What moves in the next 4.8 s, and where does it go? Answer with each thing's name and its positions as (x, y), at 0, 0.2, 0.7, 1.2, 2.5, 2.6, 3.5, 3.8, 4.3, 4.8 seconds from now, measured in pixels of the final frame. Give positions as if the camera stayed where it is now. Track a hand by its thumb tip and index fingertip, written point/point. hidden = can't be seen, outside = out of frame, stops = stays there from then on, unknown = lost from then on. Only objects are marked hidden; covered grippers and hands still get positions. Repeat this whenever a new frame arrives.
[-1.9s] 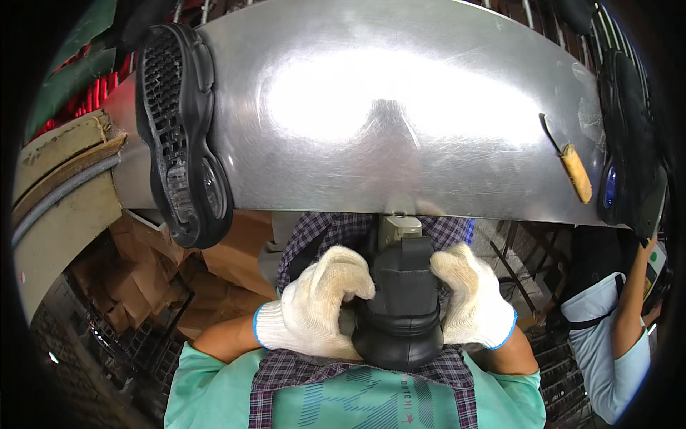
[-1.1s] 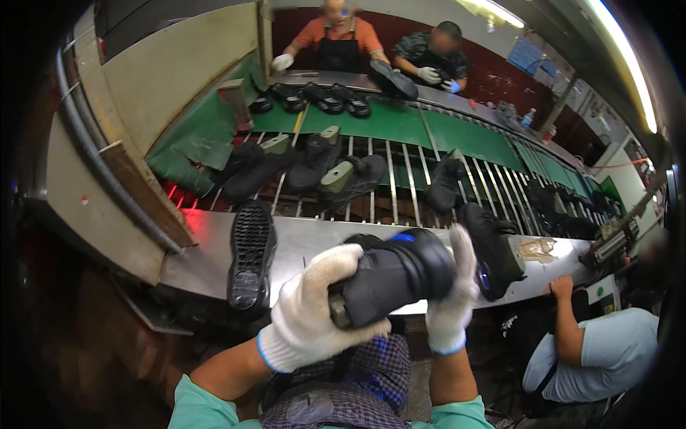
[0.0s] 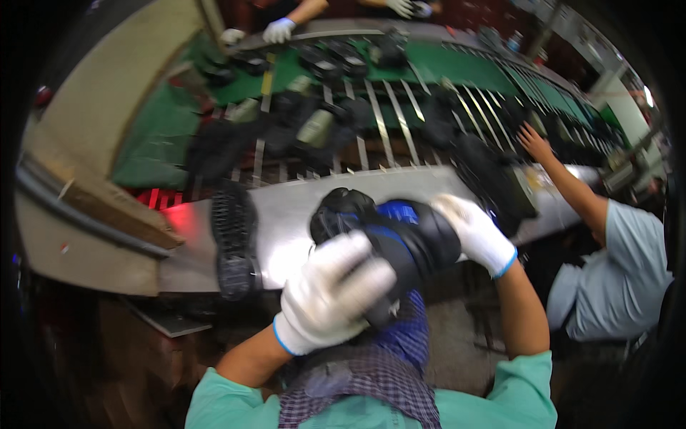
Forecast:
black sneaker with blue heel cushion: (402, 249) (308, 198) (354, 242) (369, 227) (359, 231) (355, 235) (353, 232) (355, 229) (365, 211) (366, 214)
knife with wooden handle: hidden (441, 218) (409, 275) (356, 278) (342, 265) (380, 233) (426, 234) (395, 248) (354, 244) (349, 247)
left hand: (372, 287)/(374, 260) (265, 197)/(239, 185) (343, 294)/(300, 260) (338, 275)/(327, 219) (343, 282)/(295, 234) (339, 285)/(293, 237) (309, 266)/(289, 206) (337, 255)/(322, 194) (344, 237)/(333, 187) (338, 239)/(332, 187)
right hand: (430, 224)/(430, 216) (450, 232)/(451, 216) (407, 271)/(395, 264) (335, 265)/(336, 275) (341, 272)/(360, 273) (377, 238)/(395, 249) (415, 241)/(422, 224) (398, 261)/(404, 233) (353, 257)/(356, 229) (359, 262)/(350, 233)

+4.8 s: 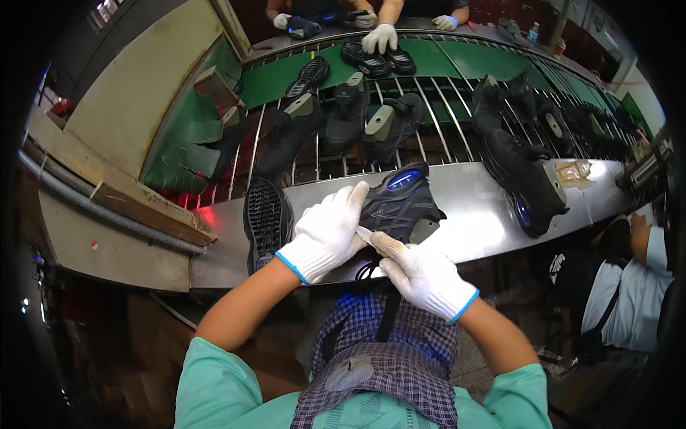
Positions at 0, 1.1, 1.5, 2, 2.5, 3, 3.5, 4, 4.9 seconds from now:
black sneaker with blue heel cushion: (394, 208) (368, 233) (394, 201) (417, 229) (414, 236) (459, 104) stops
black shoe upper on a green last: (487, 105) (487, 105) (487, 105) (487, 105) (487, 105) (487, 105) (487, 105) (500, 112) (545, 172)
knife with wooden handle: (377, 242) (455, 221) (477, 215) stops
left hand: (367, 234)/(359, 183) (382, 305)/(396, 269) (375, 248)/(364, 202) (418, 290)/(431, 250) (380, 288)/(392, 264) (362, 274)/(352, 247) (378, 261)/(374, 235) (371, 257)/(364, 241) (361, 253)/(358, 236)
right hand: (388, 257)/(379, 228) (462, 216)/(469, 188) (427, 212)/(436, 175) (465, 238)/(467, 213) (456, 256)/(431, 244) (516, 164)/(536, 136) (562, 176)/(550, 163) (494, 105)/(514, 104) (552, 194)/(566, 175)

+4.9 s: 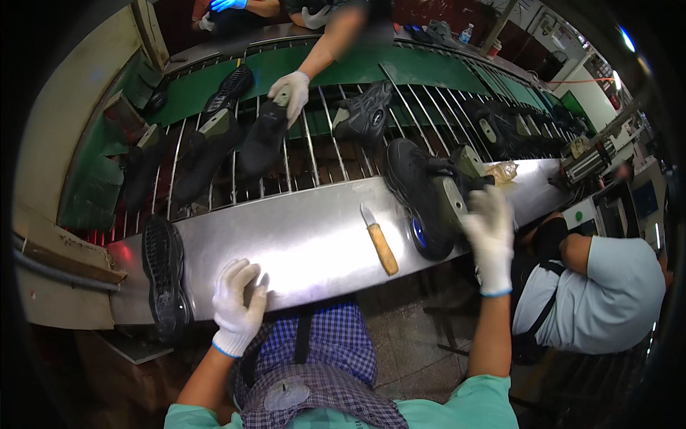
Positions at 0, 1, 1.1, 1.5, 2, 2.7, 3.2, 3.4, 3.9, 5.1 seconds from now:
black sneaker with blue heel cushion: (423, 198) (215, 266) (209, 267) (160, 240) (104, 274) (137, 332) (139, 379) (148, 399) (163, 404) (443, 386)
left hand: (260, 287)/(254, 271) (201, 304)/(186, 261) (199, 305)/(182, 262) (156, 280)/(133, 237) (109, 311)/(80, 280) (144, 361)/(121, 331) (156, 406)/(119, 384) (163, 418)/(128, 403) (180, 420)/(154, 407) (429, 398)/(434, 364)
right hand: (475, 211)/(493, 189) (267, 266)/(268, 249) (264, 266)/(266, 248) (223, 247)/(225, 227) (162, 276)/(157, 260) (185, 328)/(177, 301) (175, 367)/(167, 349) (178, 380)/(173, 367) (192, 389)/(191, 377) (409, 419)/(413, 406)

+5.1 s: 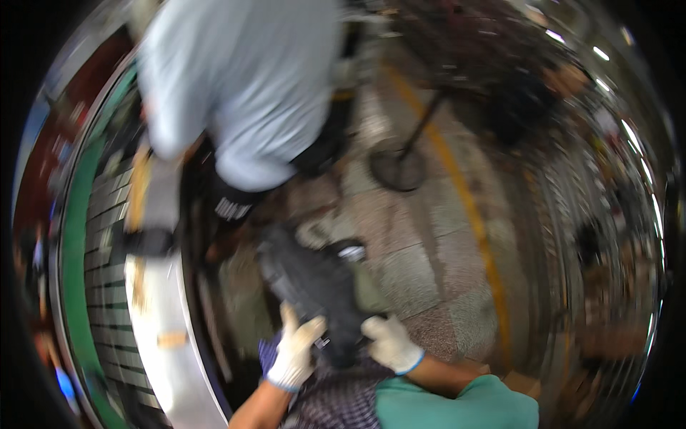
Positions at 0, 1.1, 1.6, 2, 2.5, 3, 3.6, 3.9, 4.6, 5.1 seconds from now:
black sneaker with blue heel cushion: (316, 292) (555, 203) (584, 161) (613, 152) (615, 161) (618, 161) (618, 161) (618, 161) hidden hidden
black shoe upper on a green last: (148, 242) (148, 242) (148, 242) (148, 242) (148, 242) (148, 242) (148, 242) (148, 242) (148, 242) (142, 179)
left hand: (318, 321)/(291, 295) (546, 198)/(536, 189) (575, 156)/(571, 159) (604, 150)/(602, 153) (610, 156)/(607, 157) (532, 170)/(525, 169) (539, 195)/(533, 196) (497, 214)/(495, 209) (390, 310)/(382, 316) (376, 317)/(380, 316)
right hand: (356, 331)/(351, 310) (566, 246)/(554, 238) (561, 237)/(551, 241) (489, 318)/(484, 326) (552, 285)/(547, 286) (535, 247)/(526, 250) (444, 202)/(433, 206) (399, 160)/(392, 166) (341, 196)/(331, 204) (167, 195)/(167, 168)

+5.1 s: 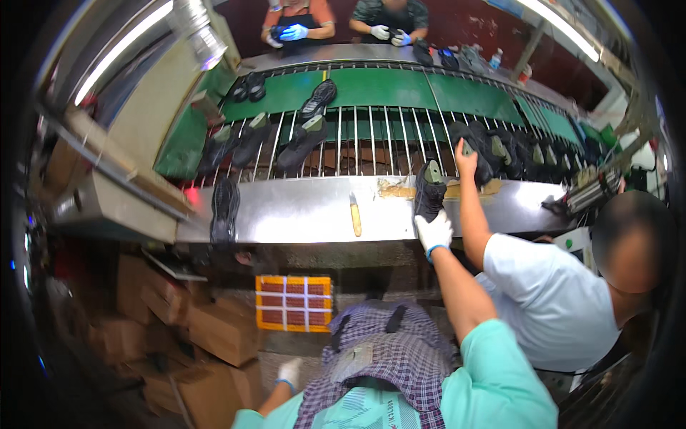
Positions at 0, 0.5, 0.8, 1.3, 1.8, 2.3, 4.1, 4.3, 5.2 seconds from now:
black shoe upper on a green last: (430, 193) (432, 188) (377, 162) (261, 215) (238, 251) (266, 224) (302, 259) (310, 281) (279, 259)
black rubber sole: (224, 212) (224, 212) (224, 212) (224, 212) (224, 212) (228, 216) (294, 253) (298, 259) (278, 256)
left hand: (302, 358)/(302, 359) (270, 270)/(270, 266) (338, 194)/(336, 157) (279, 224)/(282, 207) (262, 253)/(265, 237) (235, 188)/(223, 166) (294, 234)/(299, 217) (297, 250)/(306, 229) (281, 272)/(292, 238)
right hand: (417, 218)/(442, 212) (451, 196)/(442, 202) (393, 184)/(385, 176) (307, 216)/(303, 213) (279, 235)/(286, 220) (301, 216)/(280, 209) (343, 253)/(321, 249) (348, 278)/(327, 272) (318, 274)/(311, 272)

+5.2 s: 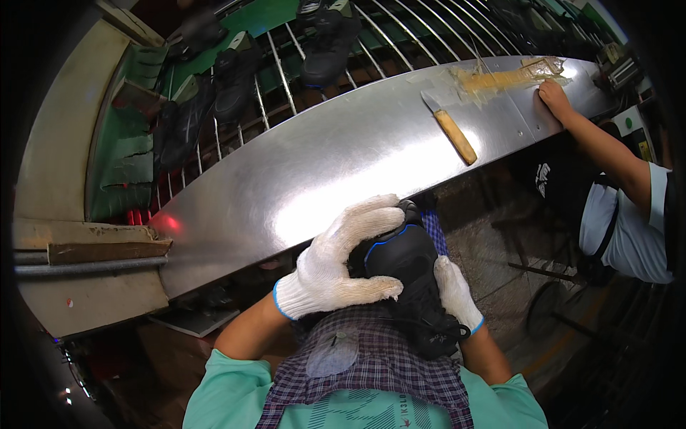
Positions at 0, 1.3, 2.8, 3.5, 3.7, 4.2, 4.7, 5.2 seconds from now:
black shoe upper on a green last: (413, 281) (278, 300) (264, 324) (288, 326) (330, 316) (342, 318) (323, 330) (335, 327)
black rubber sole: (364, 257) (312, 267) (297, 284) (298, 273) (299, 269) (312, 279) (300, 305) (325, 277)
left hand: (397, 292)/(396, 216) (236, 272)/(243, 233) (214, 295)/(217, 248) (223, 249)/(228, 223) (288, 268)/(280, 234) (310, 259)/(289, 239) (288, 228)/(304, 219) (313, 303)/(287, 267)
right hand: (433, 255)/(410, 253) (341, 292)/(314, 247) (292, 300)/(280, 251) (235, 267)/(248, 226) (307, 299)/(297, 187) (337, 250)/(339, 183) (313, 309)/(304, 192) (350, 290)/(337, 220)

